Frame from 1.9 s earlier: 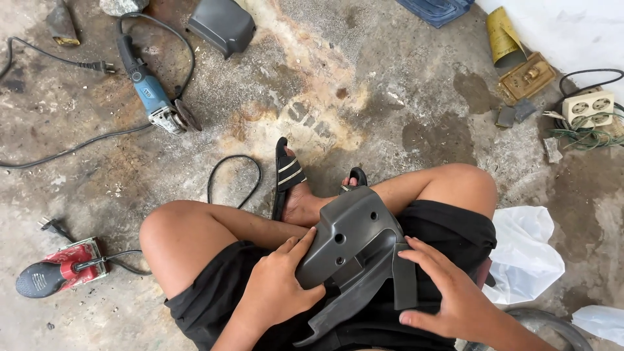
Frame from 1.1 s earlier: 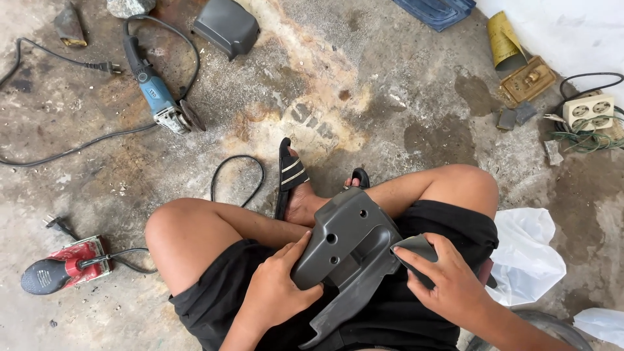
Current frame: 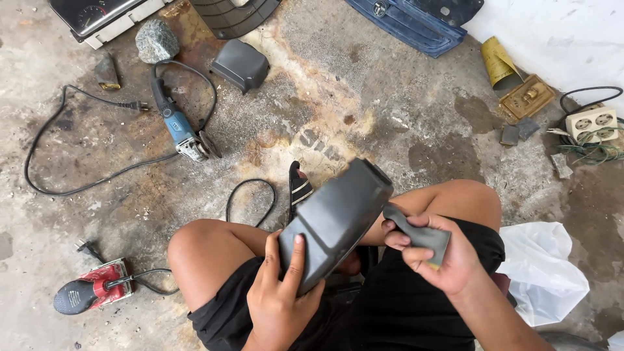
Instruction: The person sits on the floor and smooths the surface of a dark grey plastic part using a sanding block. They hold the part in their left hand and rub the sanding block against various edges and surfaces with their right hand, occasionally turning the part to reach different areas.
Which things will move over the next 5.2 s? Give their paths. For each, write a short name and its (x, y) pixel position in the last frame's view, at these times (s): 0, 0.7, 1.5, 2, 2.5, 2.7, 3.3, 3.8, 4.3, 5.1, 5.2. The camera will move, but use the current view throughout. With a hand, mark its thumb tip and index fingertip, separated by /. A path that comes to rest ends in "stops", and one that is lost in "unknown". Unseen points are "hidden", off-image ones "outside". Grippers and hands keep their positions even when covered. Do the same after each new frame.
dark grey plastic cover: (333, 222) (340, 248) (316, 201) (307, 206) (309, 221) (318, 223) (334, 251) (339, 262) (358, 255) (371, 257) (369, 258)
grey sanding block: (421, 236) (407, 233) (381, 197) (375, 198) (377, 204) (398, 255) (451, 290) (450, 312) (435, 251) (435, 254) (418, 253)
left hand: (311, 268)/(299, 239) (306, 303)/(295, 235) (298, 259)/(282, 213) (286, 262)/(268, 218) (289, 270)/(265, 217) (288, 272)/(268, 218) (303, 303)/(277, 249) (307, 315)/(284, 255) (334, 305)/(309, 247) (342, 289)/(334, 239) (343, 288)/(331, 238)
right hand: (412, 224)/(395, 214) (407, 246)/(423, 246) (371, 212)/(359, 191) (373, 221)/(351, 201) (378, 231)/(355, 212) (397, 251)/(359, 244) (478, 298)/(427, 258) (486, 328)/(443, 291) (428, 269)/(417, 243) (428, 273)/(419, 246) (412, 274)/(404, 246)

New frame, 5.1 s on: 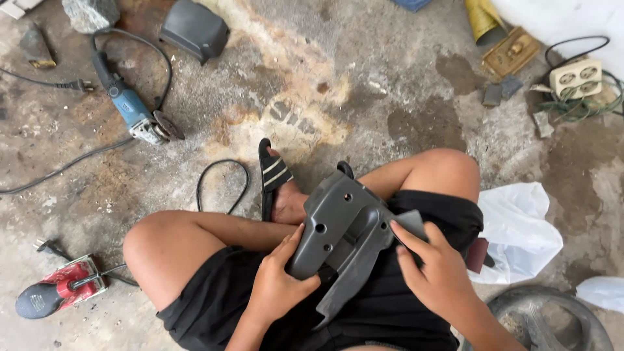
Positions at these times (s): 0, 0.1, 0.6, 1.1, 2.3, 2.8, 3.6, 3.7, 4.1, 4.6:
grey sanding block: (409, 230) (393, 229) (392, 238) (410, 222) (387, 205) (400, 196) (398, 206) (397, 203) (388, 214) (384, 207)
left hand: (314, 274)/(304, 222) (315, 273)/(301, 221) (304, 271)/(300, 223) (306, 267)/(301, 220) (304, 264)/(301, 219) (301, 259)/(304, 224) (315, 263)/(321, 227) (315, 261)/(319, 225) (316, 259)/(323, 229) (318, 260)/(325, 232)
right hand: (403, 250)/(393, 223) (387, 251)/(379, 224) (391, 262)/(376, 242) (419, 246)/(400, 228) (404, 198)/(369, 211) (410, 220)/(384, 204) (408, 228)/(388, 207) (415, 228)/(395, 204) (393, 247)/(373, 227) (392, 231)/(377, 211)

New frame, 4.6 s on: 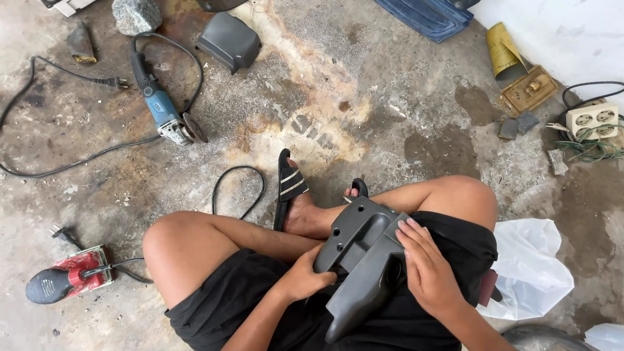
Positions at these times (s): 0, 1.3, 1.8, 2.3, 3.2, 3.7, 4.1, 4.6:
grey sanding block: (403, 228) (367, 270) (408, 228) (397, 240) (418, 231) (409, 226) (451, 229) (405, 235)
right hand: (409, 253)/(396, 232) (371, 301)/(356, 279) (411, 256)/(403, 233) (396, 276)/(381, 252) (425, 254)/(418, 231) (413, 258)/(407, 234) (461, 254)/(465, 227) (406, 270)/(393, 245)

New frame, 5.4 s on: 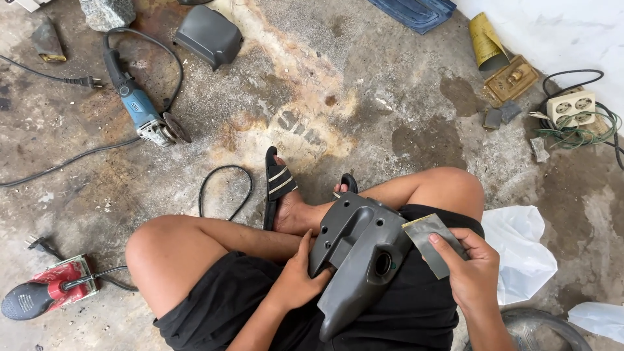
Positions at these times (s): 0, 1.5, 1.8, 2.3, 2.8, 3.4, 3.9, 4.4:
grey sanding block: (434, 245) (382, 259) (380, 262) (375, 265) (372, 264) (372, 269) (374, 265) (374, 262)
left hand: (330, 269)/(308, 228) (362, 310)/(340, 255) stops
right hand: (433, 237)/(437, 236) (370, 283)/(367, 251) (379, 285)/(364, 256) (380, 279)/(371, 251) (380, 276)/(366, 250) (378, 281)/(368, 256) (376, 276)/(370, 251) (374, 270)/(370, 244)

